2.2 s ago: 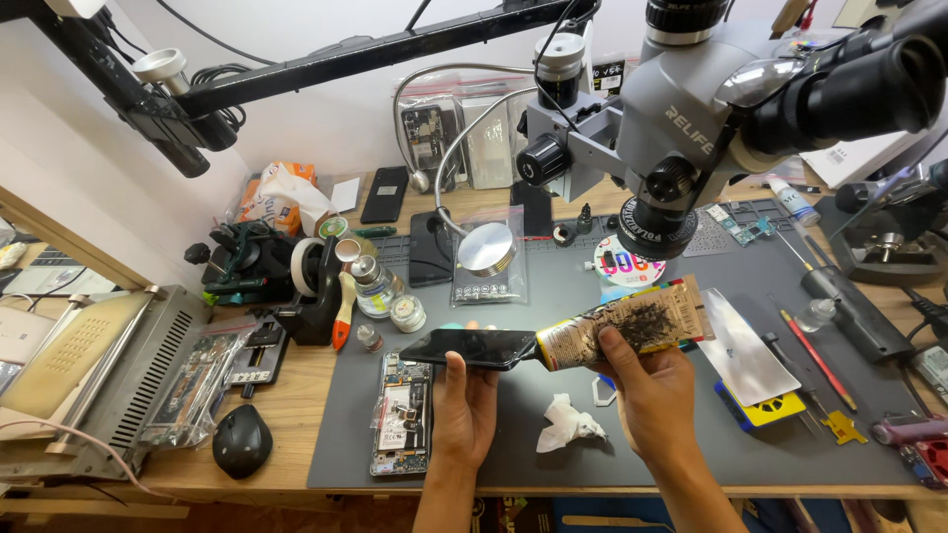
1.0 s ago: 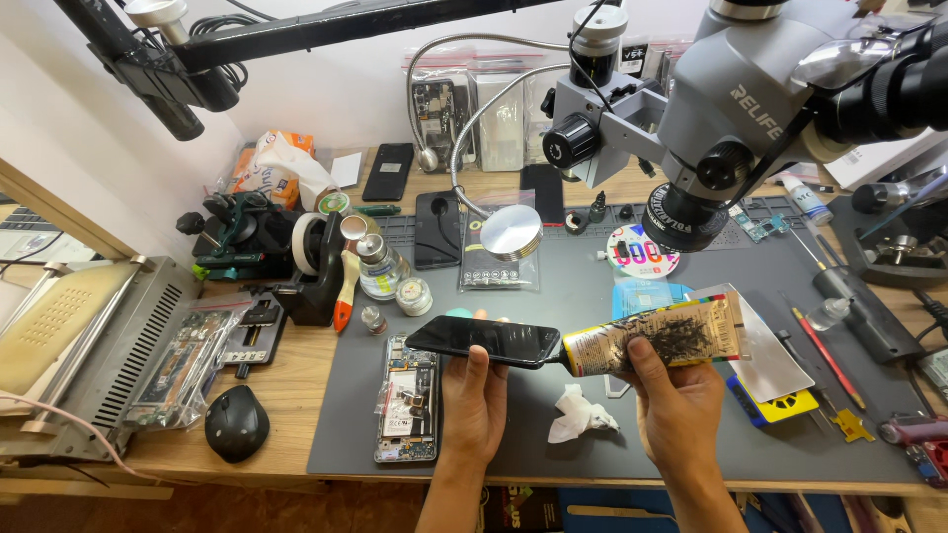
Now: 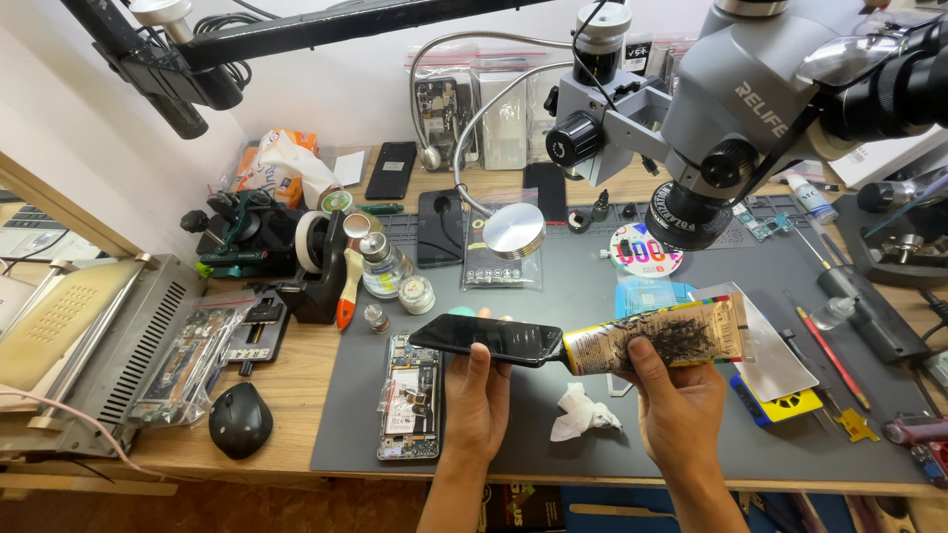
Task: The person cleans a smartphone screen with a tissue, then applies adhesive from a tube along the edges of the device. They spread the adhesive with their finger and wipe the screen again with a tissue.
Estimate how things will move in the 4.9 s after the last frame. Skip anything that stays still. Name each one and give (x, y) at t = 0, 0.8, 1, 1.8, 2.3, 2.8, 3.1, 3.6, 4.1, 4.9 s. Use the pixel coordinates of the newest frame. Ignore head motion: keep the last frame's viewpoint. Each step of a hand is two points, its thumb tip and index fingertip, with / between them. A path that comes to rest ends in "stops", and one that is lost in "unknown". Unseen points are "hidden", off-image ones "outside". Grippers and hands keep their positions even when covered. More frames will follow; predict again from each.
left hand: (479, 348)/(482, 314) (475, 347)/(484, 313) (475, 347)/(483, 313) (476, 348)/(483, 314) (492, 350)/(465, 314) stops
right hand: (640, 343)/(637, 329) (639, 343)/(641, 326) (639, 344)/(641, 325) (640, 341)/(642, 323) (646, 351)/(665, 320) (636, 351)/(645, 336) (635, 350)/(642, 338) (634, 350)/(639, 338) (634, 350)/(642, 338) (641, 350)/(647, 334)

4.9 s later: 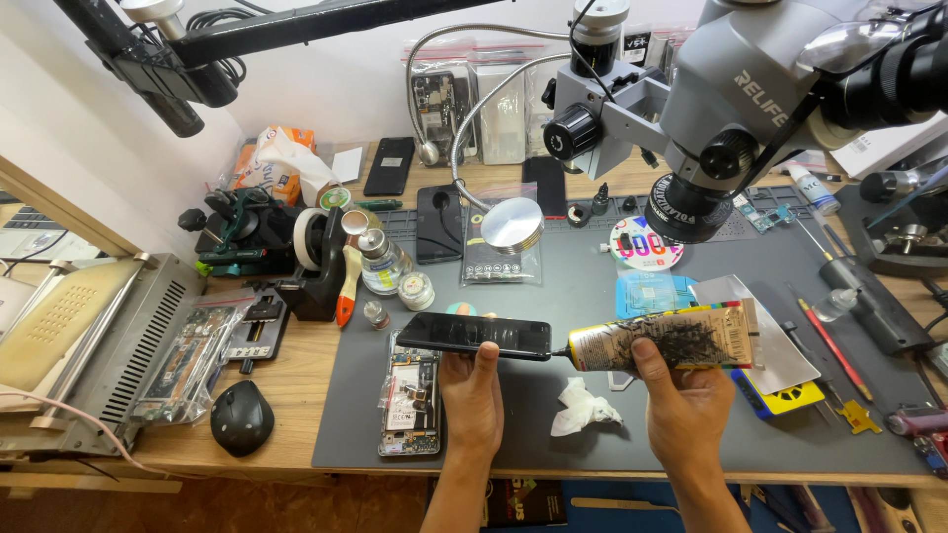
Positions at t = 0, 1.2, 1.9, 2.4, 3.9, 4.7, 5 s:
black smartphone: (474, 335) (473, 375) (477, 375) (501, 373) (496, 369) (505, 372) (524, 378)
yellow adhesive tube: (662, 339) (643, 340) (638, 340) (661, 335) (655, 347) (666, 341) (653, 342)
left hand: (486, 346)/(460, 310) (406, 387)/(522, 322) (410, 387)/(525, 323) (445, 392)/(535, 321) (441, 390)/(526, 317) (465, 393)/(534, 319) (491, 403)/(546, 326)
right hand: (641, 345)/(648, 329) (625, 365)/(631, 312) (621, 364)/(627, 313) (632, 364)/(651, 306) (626, 363)/(644, 320) (633, 363)/(655, 311) (616, 368)/(640, 312)

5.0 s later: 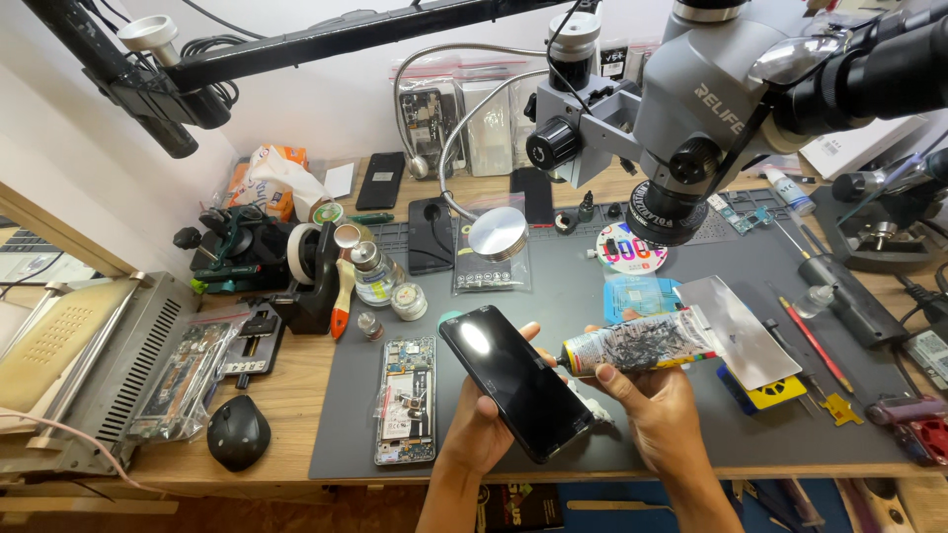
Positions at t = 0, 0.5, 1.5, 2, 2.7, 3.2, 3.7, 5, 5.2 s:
black smartphone: (514, 381) (501, 355) (454, 356) (500, 380) (362, 424) (290, 436) (273, 441) (441, 430) (473, 417)
yellow adhesive tube: (640, 343) (676, 333) (589, 334) stops
left hand: (481, 405)/(534, 330) (488, 376)/(501, 315) (496, 367)/(424, 335) (507, 473)/(456, 349) (272, 431)/(364, 372) (195, 456)/(299, 385) (174, 464)/(275, 387) (368, 408)/(462, 386) (408, 393)/(491, 375)
right hand: (604, 369)/(625, 314) (631, 350)/(685, 302) (564, 368)/(550, 350) (536, 344)/(503, 334) (399, 300)/(410, 260) (357, 268)/(371, 208) (363, 273)/(367, 247) (516, 339)/(525, 347) (541, 338)/(539, 338)

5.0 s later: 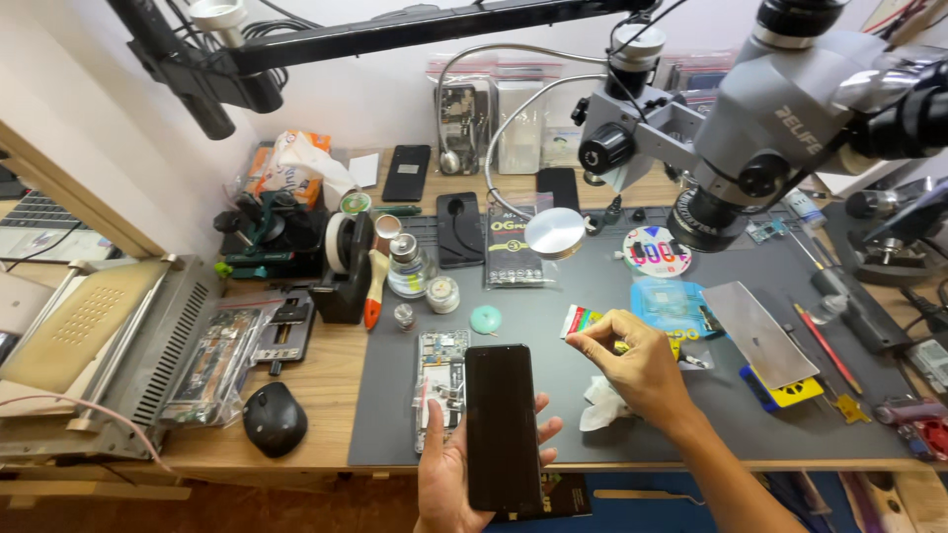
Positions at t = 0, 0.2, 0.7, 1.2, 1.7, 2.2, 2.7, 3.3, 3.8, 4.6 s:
black smartphone: (501, 426) (530, 415) (546, 413) stops
left hand: (430, 401)/(518, 384) (470, 389)/(545, 374) (484, 385)/(557, 371) stops
right hand: (572, 341)/(580, 349) (596, 341)/(593, 341) (595, 362)/(579, 330) (619, 339)/(567, 341) (583, 355)/(563, 335) (583, 353)/(570, 336) (584, 353)/(573, 337) (589, 353)/(574, 335) (589, 354)/(574, 341) (568, 361)/(585, 302)

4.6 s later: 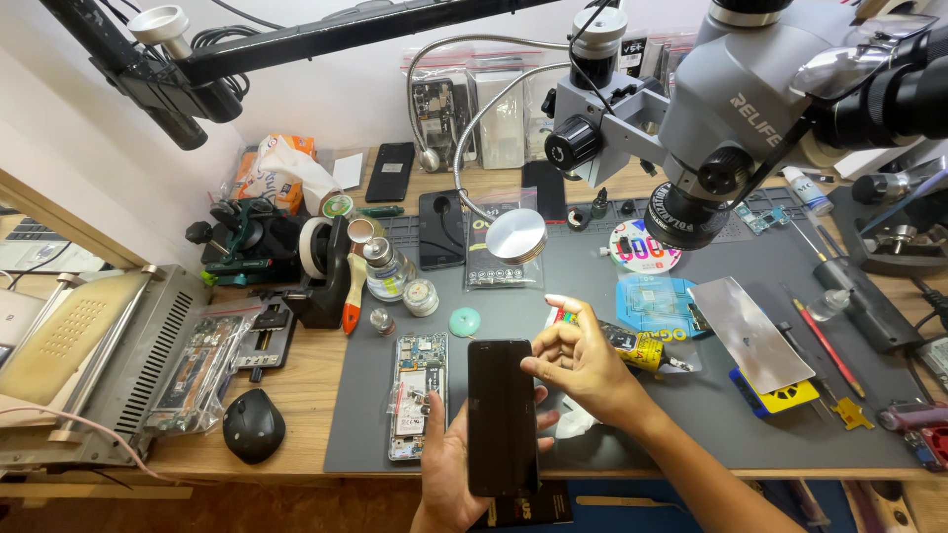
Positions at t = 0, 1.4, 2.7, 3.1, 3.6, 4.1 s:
black smartphone: (502, 417) (491, 426) (491, 438) (499, 439) (497, 435) (494, 427)
left hand: (432, 393)/(516, 372) (413, 392)/(516, 382) (406, 402)/(520, 403) (415, 402)/(527, 396) (411, 400)/(520, 389) (411, 399)/(514, 379)
right hand: (528, 365)/(547, 301) (565, 396)/(581, 303) (660, 351)/(595, 295) (619, 386)/(593, 295) (607, 408)/(607, 302) (594, 451)/(608, 354)

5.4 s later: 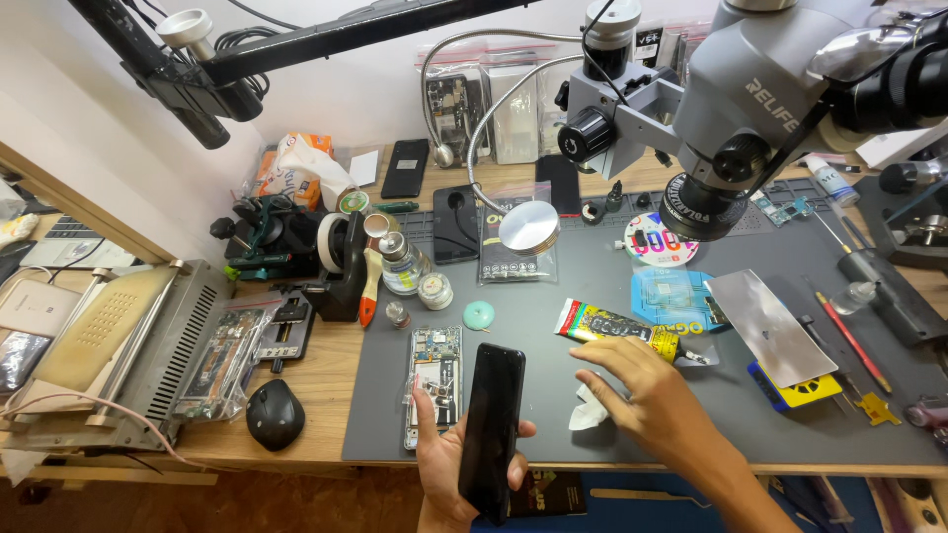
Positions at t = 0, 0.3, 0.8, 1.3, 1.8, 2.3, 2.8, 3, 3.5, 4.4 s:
crumpled white tissue: (590, 407) (586, 408) (588, 418) (590, 418) (593, 422) (592, 419) (595, 417) (580, 416) (583, 418) (559, 399)
left hand: (414, 397)/(515, 399) (415, 393)/(517, 388) (421, 391)/(520, 379) (419, 392)/(513, 378) (433, 391)/(521, 376) (424, 394)/(523, 379) (422, 400)/(516, 372) (417, 402)/(514, 374) (404, 397)/(508, 374) (408, 398)/(516, 385)
right hand: (580, 379)/(573, 356) (618, 424)/(586, 396) (611, 422)/(592, 401) (626, 423)/(597, 401) (619, 420)/(605, 404) (614, 423)/(617, 413) (606, 415)/(616, 411) (600, 415)/(608, 412) (602, 415)/(610, 409) (582, 397)/(568, 373)

